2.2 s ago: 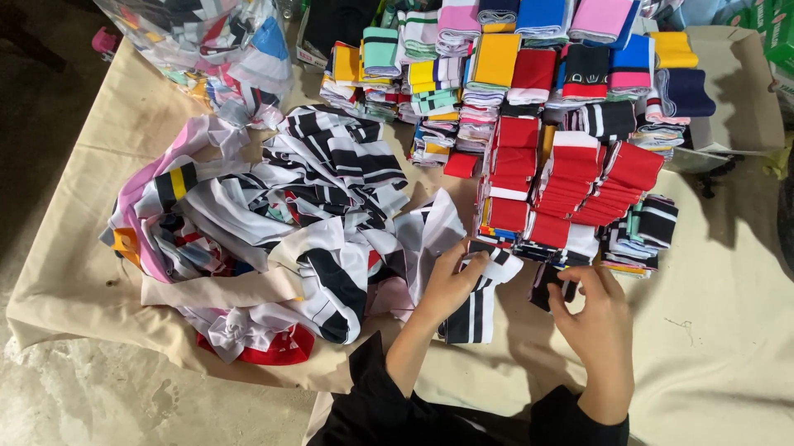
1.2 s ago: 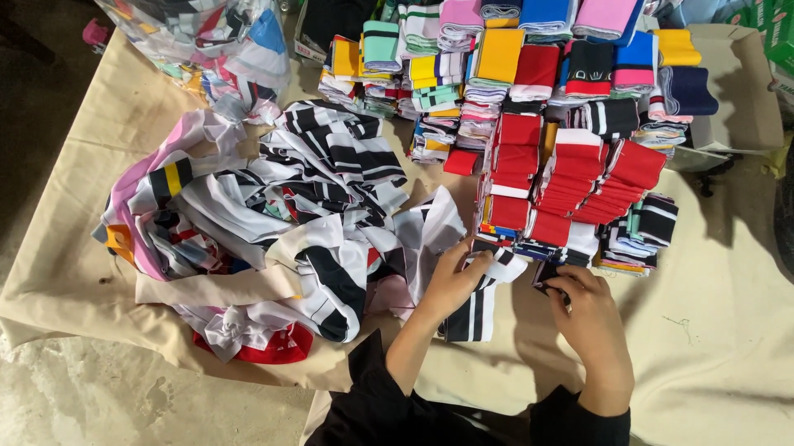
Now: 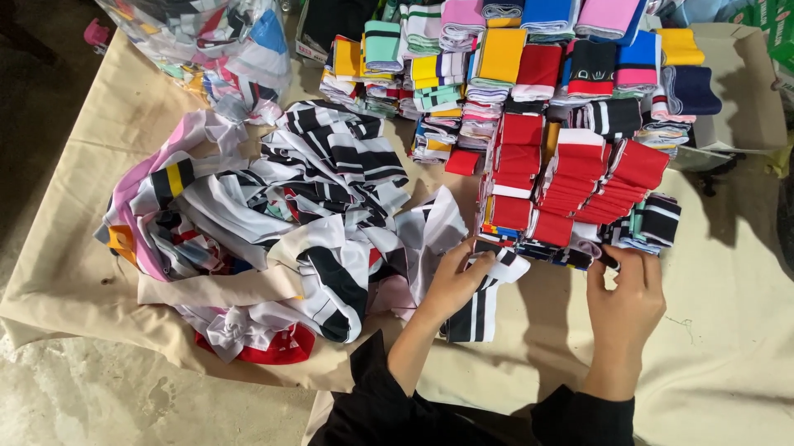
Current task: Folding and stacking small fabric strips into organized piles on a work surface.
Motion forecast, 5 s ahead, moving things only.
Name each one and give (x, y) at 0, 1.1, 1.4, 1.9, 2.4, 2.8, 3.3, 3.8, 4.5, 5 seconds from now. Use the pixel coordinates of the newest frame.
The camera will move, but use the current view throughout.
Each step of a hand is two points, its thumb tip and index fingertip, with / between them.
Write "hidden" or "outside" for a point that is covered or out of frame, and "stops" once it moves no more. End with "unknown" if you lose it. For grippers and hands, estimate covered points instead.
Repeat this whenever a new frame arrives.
small folded black strip with white stripes: (607, 259) (586, 239) stops
black and white striped fabric strip: (491, 275) (492, 274) (491, 273) (488, 282) (495, 274) (497, 278) (502, 282) (500, 280) (508, 273) (502, 269)
left hand: (491, 254)/(499, 242) (498, 250)/(499, 240) (496, 248)/(497, 240) (495, 247)/(504, 239) (495, 264)/(495, 238) (502, 259)/(500, 241) (496, 253)/(506, 250) (510, 269)/(503, 224) (505, 259)/(510, 243) (496, 252)/(510, 243)
right hand: (608, 259)/(609, 249) (578, 246)/(582, 232) (596, 254)/(593, 239) (509, 266)/(509, 255) (520, 264)/(519, 261) (533, 266)/(526, 272) (534, 256)/(527, 246) (523, 267)/(526, 259) (538, 261)/(525, 260) (518, 269)/(513, 235)

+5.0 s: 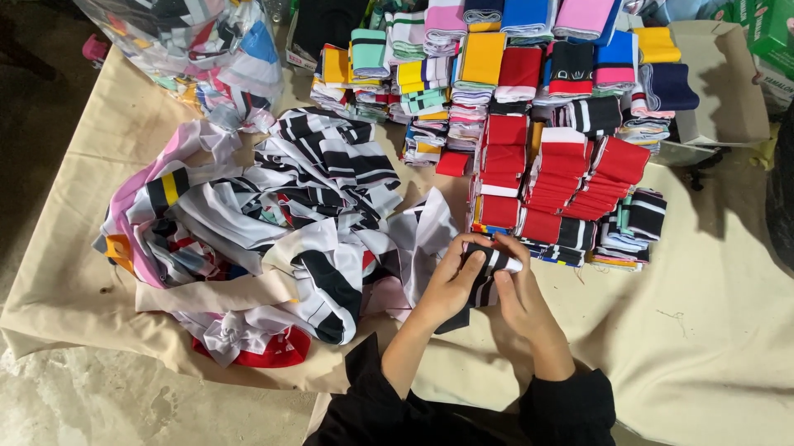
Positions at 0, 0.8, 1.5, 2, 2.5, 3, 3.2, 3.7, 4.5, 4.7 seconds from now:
left hand: (481, 251)/(495, 241) (489, 268)/(485, 240) (478, 252)/(492, 244) (477, 245)/(490, 237) (482, 251)/(482, 253) (473, 250)/(480, 244) (482, 252)/(493, 246) (491, 259)/(492, 251) (485, 254)/(486, 234) (488, 259)/(491, 235)
right hand: (504, 267)/(499, 234) (505, 267)/(507, 259) (517, 269)/(512, 268) (527, 261)/(515, 258) (532, 260)/(517, 237) (509, 267)/(513, 229) (504, 271)/(503, 237) (512, 263)/(506, 253) (504, 271)/(505, 238) (506, 269)/(506, 251)

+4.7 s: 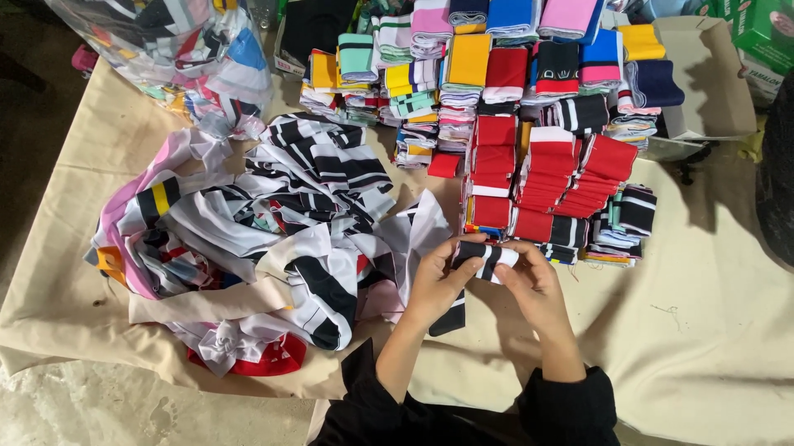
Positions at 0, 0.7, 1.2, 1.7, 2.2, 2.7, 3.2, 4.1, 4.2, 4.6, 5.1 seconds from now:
black and white striped fabric strip: (485, 260) (507, 255) (523, 273) (530, 278) (625, 239) (635, 209) (633, 200) (618, 205) stops
bundle of folded mint and black strips: (634, 211) (634, 211) (629, 211) (626, 215) (711, 252) (722, 267) (716, 261) (715, 263) (715, 261) (713, 261) (684, 238)
left hand: (481, 258)/(483, 234) (510, 274)/(498, 246) (519, 281)/(516, 262) (525, 288)/(520, 276) (627, 263)/(616, 261) (617, 232)/(625, 195) (628, 213)/(629, 198) (606, 236)/(609, 218) (609, 233)/(614, 218) (618, 232)/(620, 216) (611, 240)/(619, 224)
right hand: (499, 268)/(499, 250) (524, 265)/(528, 259) (608, 213)/(635, 206) (620, 225)/(640, 211) (714, 263)/(725, 262) (723, 279)/(742, 277) (717, 273)/(734, 271) (717, 275)/(733, 272) (717, 275)/(734, 272) (716, 273)/(732, 271) (685, 249)/(709, 241)

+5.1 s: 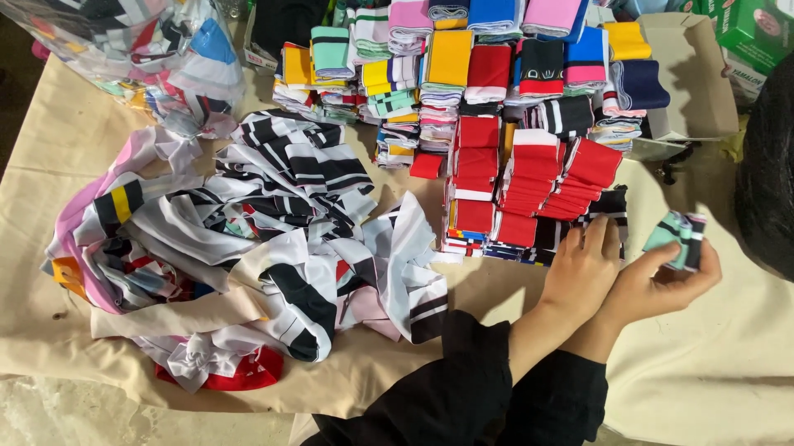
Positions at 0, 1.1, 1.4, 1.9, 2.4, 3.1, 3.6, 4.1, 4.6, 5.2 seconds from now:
bundle of folded mint and black strips: (676, 240) (612, 215) (625, 215) (616, 214) stops
white fabric strip: (404, 247) (404, 247) (404, 247) (404, 247) (396, 222) (411, 227) (425, 281) (440, 289) (462, 294) (389, 251)
left hand: (602, 241)/(610, 224) (460, 247)/(473, 232) (454, 245)/(465, 229) (456, 245)/(464, 226) (422, 244)/(420, 219) (415, 240)/(395, 217) (444, 257)/(446, 243) (442, 287)/(450, 274) (447, 302)/(463, 288) (391, 228)/(376, 213)
right hand: (676, 251)/(701, 244) (599, 219)/(621, 219) (618, 220)/(634, 222) (606, 227)/(633, 215) (501, 261)/(490, 260) (475, 274)/(458, 267) (462, 277)/(462, 248) (479, 262)/(475, 254) (493, 276)/(502, 254) (419, 299)/(412, 274)

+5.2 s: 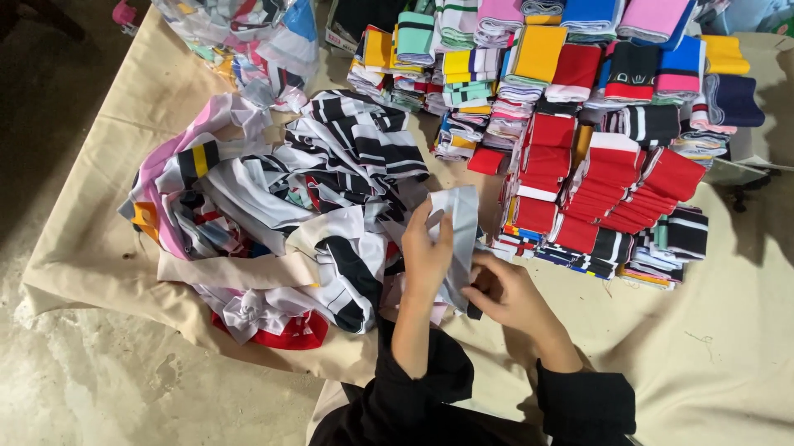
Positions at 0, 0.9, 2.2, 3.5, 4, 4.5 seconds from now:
white fabric strip: (453, 235) (435, 208) hidden hidden hidden hidden
red and white fabric strip: hidden hidden (492, 238) (470, 232) (487, 249) (504, 258)
left hand: (447, 217)/(433, 202) (449, 228)/(466, 215) (427, 233)/(421, 228) (487, 212)/(487, 190) (452, 283)/(464, 244) (511, 198)/(494, 202)
right hand: (466, 290)/(463, 264) (461, 275)/(455, 240) (508, 256)/(511, 258) (513, 271)/(492, 225) (519, 271)/(521, 270) (556, 314)/(560, 321)

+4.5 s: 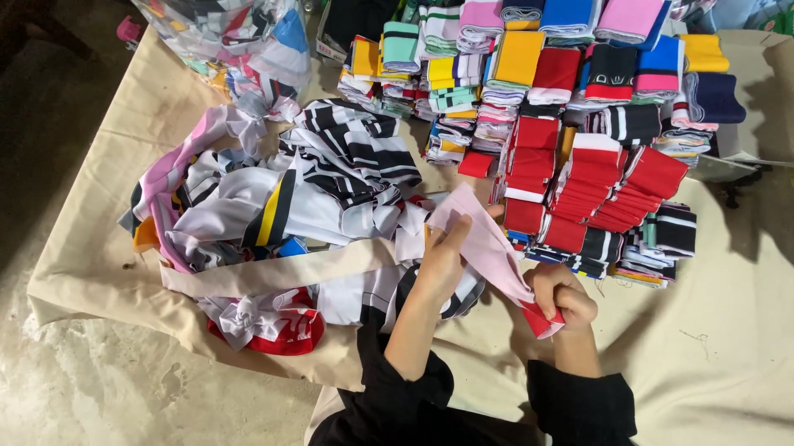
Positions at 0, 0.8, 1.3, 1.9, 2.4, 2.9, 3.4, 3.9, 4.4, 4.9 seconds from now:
red and white fabric strip: (494, 258) (505, 269) (518, 266) (512, 266) (512, 264) (513, 267) (511, 272) (509, 271) (524, 278) (530, 279)
left hand: (496, 198)/(483, 202) (505, 268)/(524, 216) (526, 267)/(502, 246) (506, 236)/(518, 228) (517, 247)/(516, 234) (512, 247)/(516, 241) (512, 244)/(516, 240) (507, 243)/(508, 238) (514, 261)/(521, 244) (525, 278)/(536, 262)
right hand: (546, 312)/(551, 318) (500, 271)/(518, 249) (544, 245)/(536, 253) (520, 248)/(530, 228) (525, 252)/(542, 225) (528, 244)/(525, 231) (531, 247)/(527, 254) (506, 269)/(512, 258) (534, 265)/(531, 264) (546, 265)/(543, 264)

